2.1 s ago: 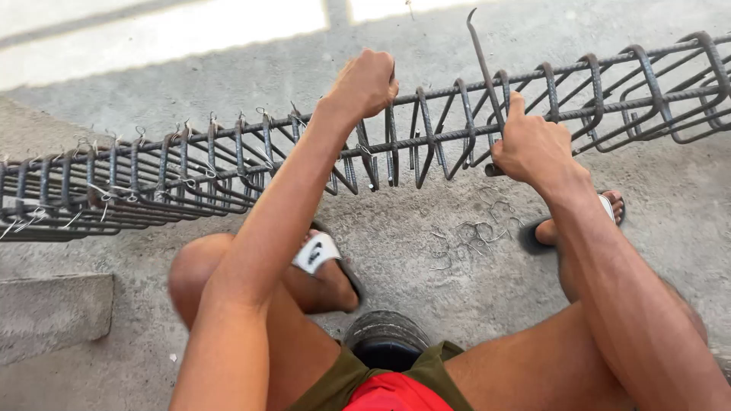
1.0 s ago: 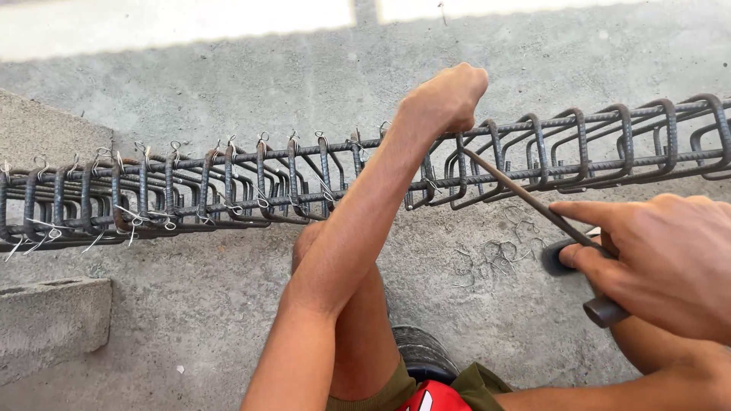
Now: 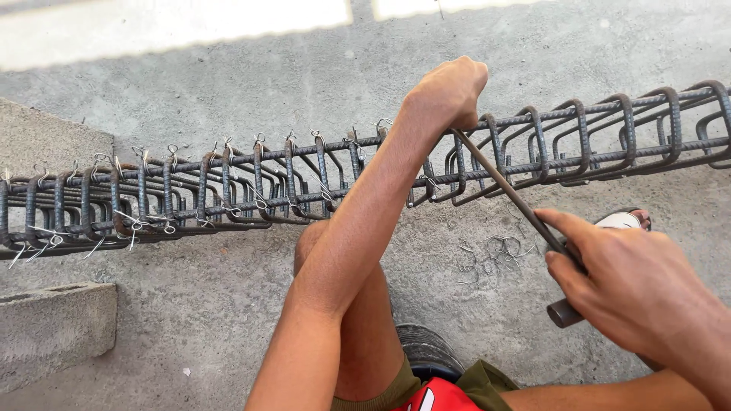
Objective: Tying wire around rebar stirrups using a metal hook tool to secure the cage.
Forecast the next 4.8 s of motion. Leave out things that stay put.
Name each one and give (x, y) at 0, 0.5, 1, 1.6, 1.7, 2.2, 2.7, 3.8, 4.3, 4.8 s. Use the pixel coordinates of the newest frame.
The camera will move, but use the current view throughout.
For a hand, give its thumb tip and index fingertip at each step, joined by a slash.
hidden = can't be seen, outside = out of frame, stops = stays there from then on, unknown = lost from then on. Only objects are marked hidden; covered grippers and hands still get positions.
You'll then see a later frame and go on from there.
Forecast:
metal hook tool with T-handle: (523, 208) (517, 221) (549, 208) (544, 214) (539, 211) (538, 208) (524, 213) (501, 227) (527, 212) (606, 156)
left hand: (459, 121)/(464, 108) (449, 115)/(458, 107) (445, 111)/(454, 111) (445, 121)/(451, 122) (442, 117)/(453, 112) (440, 115)/(454, 111) (448, 119)/(455, 122) (450, 118)/(452, 118) (455, 114)/(447, 120) (468, 128)/(452, 121)
right hand: (558, 259)/(548, 221) (532, 309)/(536, 240) (625, 266)/(583, 228) (597, 273)/(582, 254) (598, 264)/(587, 259) (581, 243)/(612, 267) (546, 258)/(565, 268) (523, 256)/(523, 285) (553, 251)/(555, 281) (637, 207)/(620, 237)

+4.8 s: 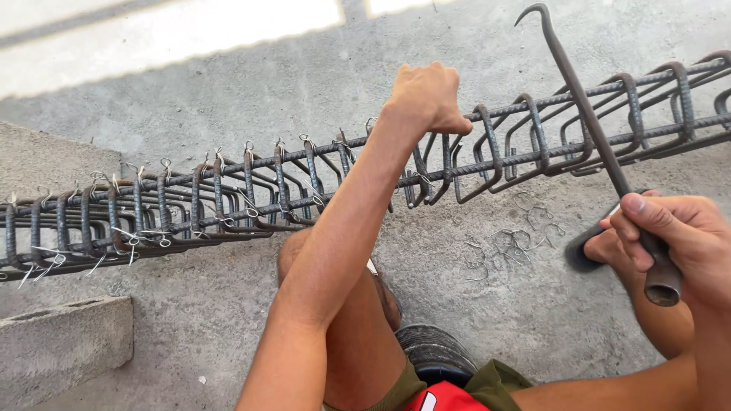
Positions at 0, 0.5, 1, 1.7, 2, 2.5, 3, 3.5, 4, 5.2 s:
metal hook tool with T-handle: (601, 143) (526, 172) (515, 188) (520, 200) (519, 201) (512, 203) (532, 205) (567, 175) (532, 198) (499, 209)
left hand: (457, 122)/(440, 116) (448, 104)/(441, 101) (469, 128)/(428, 115) (468, 124)/(427, 111) (458, 119)/(432, 111) (452, 106)/(436, 107) (453, 102)/(435, 108) (453, 95)/(436, 103) (453, 100)/(435, 105) (447, 111)/(434, 119)
right hand: (637, 196)/(620, 229) (548, 211)/(540, 239) (529, 223)/(528, 259) (541, 241)/(554, 287) (542, 242)/(555, 289) (538, 250)/(555, 293) (576, 230)/(567, 271) (600, 215)/(592, 254) (560, 238)/(563, 278) (526, 253)/(538, 291)

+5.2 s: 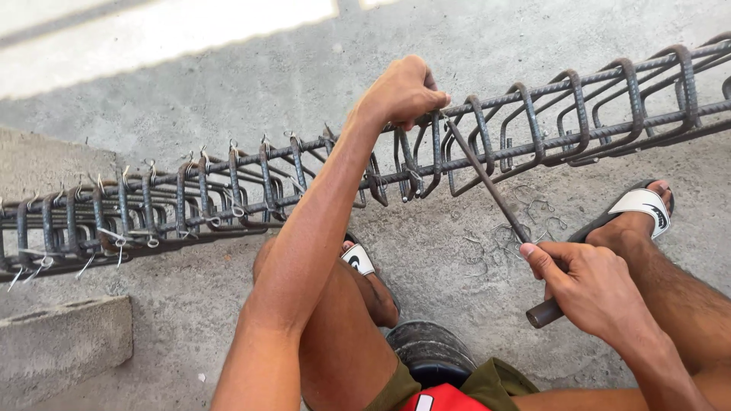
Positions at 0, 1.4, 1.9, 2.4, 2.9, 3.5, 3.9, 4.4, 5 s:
metal hook tool with T-handle: (503, 205) (514, 209) (515, 198) (521, 204) (513, 201) (516, 200) (518, 203) (524, 201) (517, 201)
left hand: (448, 103)/(434, 112) (451, 94)/(440, 108) stops
right hand: (531, 252)/(543, 291) (539, 243)/(542, 288) (551, 230)/(553, 270) (558, 226)/(559, 267) (539, 239)/(543, 284) (542, 241)/(545, 285) (552, 234)/(552, 277) (555, 231)/(551, 273) (542, 237)/(541, 281)

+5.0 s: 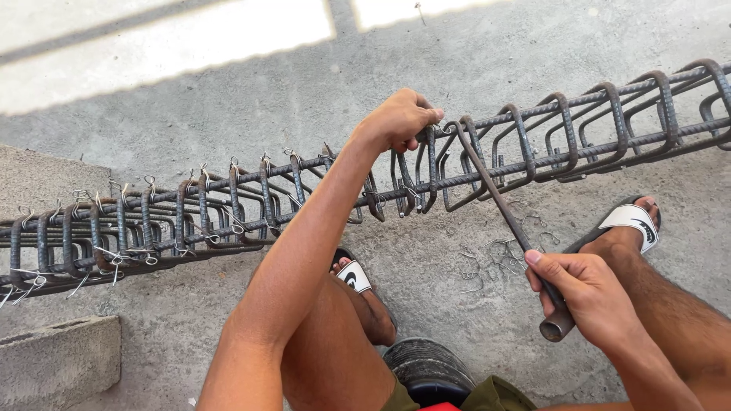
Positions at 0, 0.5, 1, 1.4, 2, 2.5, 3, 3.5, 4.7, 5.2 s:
metal hook tool with T-handle: (509, 219) (504, 223) (505, 225) (508, 225) (507, 220) (496, 217) (449, 222) (437, 216) (442, 208) (441, 218)
left hand: (443, 112)/(436, 124) (441, 114)/(430, 123) (443, 112)/(425, 125) (443, 113)/(425, 128) (442, 112)/(422, 128) (435, 99)/(420, 117) (406, 86)/(397, 92) (402, 96)/(393, 92) (399, 97)/(390, 96) (400, 97)/(391, 98)
right hand: (535, 255)/(535, 297) (531, 255)/(534, 301) (526, 264)/(538, 308) (526, 267)/(542, 277) (532, 256)/(554, 275) (517, 270)/(528, 287) (443, 282)/(442, 284) (433, 269)/(434, 274) (443, 261)/(446, 270) (445, 270)/(449, 271)

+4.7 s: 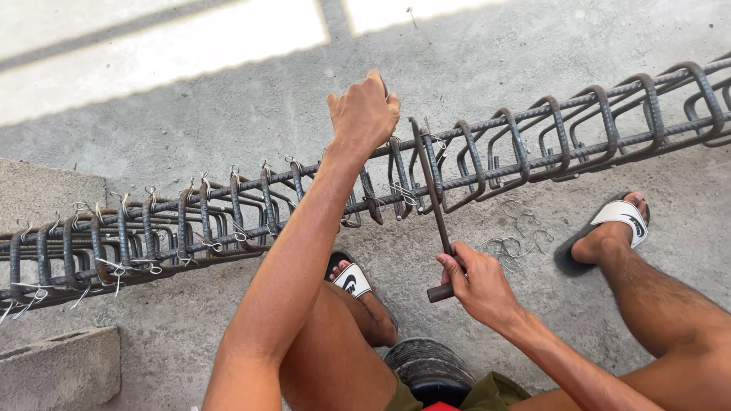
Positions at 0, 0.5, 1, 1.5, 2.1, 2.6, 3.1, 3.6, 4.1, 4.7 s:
metal hook tool with T-handle: (437, 208) (437, 218) (451, 205) (458, 191) (439, 203) (442, 198) (684, 157) outside (724, 121) (646, 121)
left hand: (392, 99)/(383, 99) (394, 99)/(385, 100) (393, 99)/(384, 100) (394, 98)/(386, 100) (390, 100)/(381, 101) (389, 101)/(381, 103) (567, 206)/(538, 218) (451, 255)/(452, 248) (452, 259)/(450, 257) (455, 269)/(457, 266)
right hand: (440, 260)/(443, 268) (442, 268)/(446, 269) (451, 261)/(453, 265) (455, 246)/(452, 255) (444, 249)/(439, 263) (449, 249)/(444, 264) (659, 198)/(639, 203) (698, 220)/(673, 220) (661, 213)/(644, 219) (607, 208)/(595, 211)

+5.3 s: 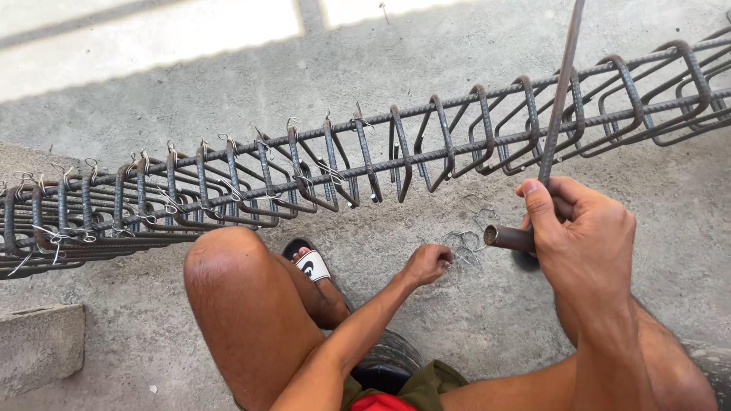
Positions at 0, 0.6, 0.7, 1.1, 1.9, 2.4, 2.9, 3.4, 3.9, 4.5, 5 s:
metal hook tool with T-handle: (556, 118) (536, 128) (525, 138) (506, 142) (497, 112) (487, 99) (496, 91) stops
thin tie wire: (452, 258) (465, 246) (468, 244) (472, 238) (462, 198) (449, 149) (465, 128) (466, 140) (466, 137) (447, 179) (448, 195)
left hand: (439, 264)/(450, 264) (458, 247)/(463, 248) (464, 242)/(470, 244) (474, 260)/(473, 257) (431, 208)/(432, 212) (440, 163)/(443, 165) (459, 152)/(464, 151) (453, 118)/(448, 145) (440, 110)/(440, 141) (434, 159)/(404, 185) (440, 177)/(421, 206)
right hand: (532, 193)/(520, 200) (516, 195)/(513, 206) (510, 202)/(515, 213) (503, 189)/(512, 197) (502, 158)/(516, 153) (527, 127)/(539, 124) (470, 147)/(471, 137) (475, 160)/(465, 169) (493, 137)/(466, 178) (467, 183)/(444, 224) (457, 204)/(451, 234)

